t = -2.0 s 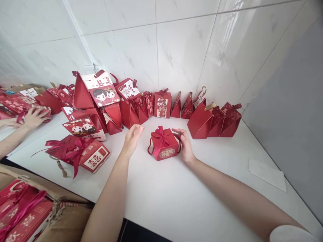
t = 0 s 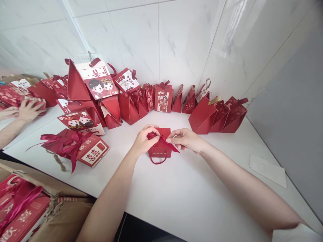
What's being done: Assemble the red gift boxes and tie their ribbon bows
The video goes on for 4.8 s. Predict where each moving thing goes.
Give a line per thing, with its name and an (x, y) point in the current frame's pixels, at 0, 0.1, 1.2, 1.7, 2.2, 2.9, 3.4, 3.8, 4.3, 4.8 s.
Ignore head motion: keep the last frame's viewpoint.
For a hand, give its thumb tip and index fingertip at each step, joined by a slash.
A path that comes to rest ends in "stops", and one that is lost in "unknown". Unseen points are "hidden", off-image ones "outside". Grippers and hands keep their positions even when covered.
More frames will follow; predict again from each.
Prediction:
small red gift box with ribbon bow and cord handles: (160, 143) (160, 143) (161, 150) (162, 150) (160, 149) (163, 155) (164, 149) (166, 147) (160, 142) (153, 150)
left hand: (158, 137)/(160, 137) (159, 137)/(160, 138) (162, 144)/(163, 145) (162, 145)/(163, 145) (161, 146)/(162, 147) (159, 139)/(161, 141) (156, 144)/(151, 145) (158, 138)/(153, 144) (154, 131)/(157, 134) (158, 138)/(145, 139)
right hand: (167, 141)/(168, 142) (167, 139)/(169, 141) (169, 146)/(169, 151) (168, 141)/(174, 147) (167, 141)/(177, 146) (166, 138)/(168, 136) (154, 167)/(153, 166) (155, 162)/(156, 165) (156, 159)/(149, 157) (157, 168)/(154, 168)

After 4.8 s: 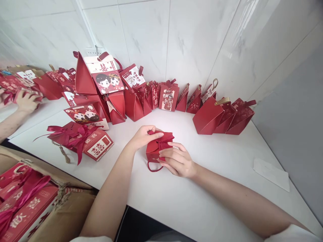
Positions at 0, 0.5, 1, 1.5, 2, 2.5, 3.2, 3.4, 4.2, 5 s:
small red gift box with ribbon bow and cord handles: (159, 147) (160, 147) (162, 141) (163, 141) (163, 142) stops
left hand: (164, 135)/(151, 136) (164, 141)/(153, 137) (164, 134)/(161, 133) (164, 134)/(162, 135) (164, 136)/(162, 137) (158, 130)/(161, 132) (165, 139)/(162, 140) (166, 139)/(162, 140) (147, 136)/(149, 134) (148, 139)/(152, 130)
right hand: (162, 164)/(159, 164) (178, 145)/(176, 141) (176, 137)/(171, 132) (171, 136)/(169, 131) (174, 130)/(163, 126) (171, 135)/(164, 126) (172, 132)/(162, 128) (172, 132)/(163, 130) (164, 154)/(170, 126) (162, 152)/(167, 128)

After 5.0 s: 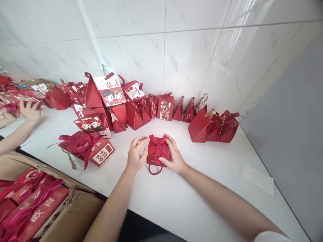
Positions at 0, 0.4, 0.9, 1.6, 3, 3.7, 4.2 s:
small red gift box with ribbon bow and cord handles: (158, 151) (156, 151) (157, 149) (157, 147) (158, 146) (159, 140) (156, 136)
left hand: (147, 146)/(150, 139) (145, 146)/(147, 141) (146, 146)/(149, 135) (144, 146)/(151, 138) (148, 148)/(148, 140) (158, 131)/(159, 128) (156, 132)/(154, 124)
right hand: (159, 159)/(164, 137) (158, 159)/(162, 138) (158, 159)/(163, 137) (158, 159)/(163, 136) (157, 159)/(166, 134) (156, 152)/(166, 130) (153, 147)/(161, 127)

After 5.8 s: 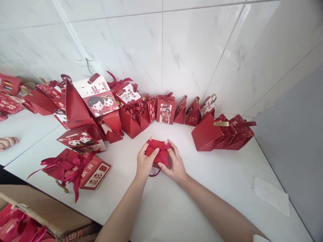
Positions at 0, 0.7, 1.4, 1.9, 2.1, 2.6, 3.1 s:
small red gift box with ribbon bow and cord handles: (158, 153) (158, 154) (159, 154) (160, 154) (160, 156) (162, 160) (160, 158)
left hand: (158, 148)/(151, 137) (157, 149)/(151, 138) (157, 150)/(154, 138) (157, 150)/(154, 138) (156, 150)/(153, 139) (150, 155)/(154, 142) (151, 156)/(152, 143)
right hand: (159, 163)/(165, 143) (159, 164)/(166, 141) (158, 167)/(168, 142) (158, 167)/(169, 141) (159, 169)/(171, 143) (161, 177)/(172, 146) (159, 176)/(169, 145)

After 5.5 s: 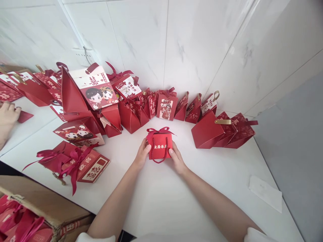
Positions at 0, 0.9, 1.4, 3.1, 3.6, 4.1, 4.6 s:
small red gift box with ribbon bow and cord handles: (160, 145) (155, 142) (163, 135) (160, 138) (160, 139) (158, 136) (158, 139)

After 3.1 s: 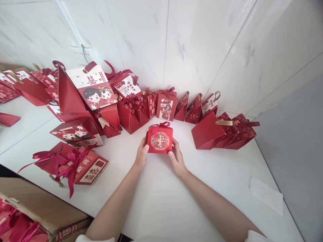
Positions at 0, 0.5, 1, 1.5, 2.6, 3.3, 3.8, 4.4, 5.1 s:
right hand: (169, 151)/(169, 137) (171, 152)/(171, 137) (166, 151)/(170, 136) (167, 149)/(166, 135) (164, 151)/(171, 136) (172, 153)/(171, 135) (166, 159)/(166, 141) (177, 148)/(176, 137) (166, 148)/(166, 142)

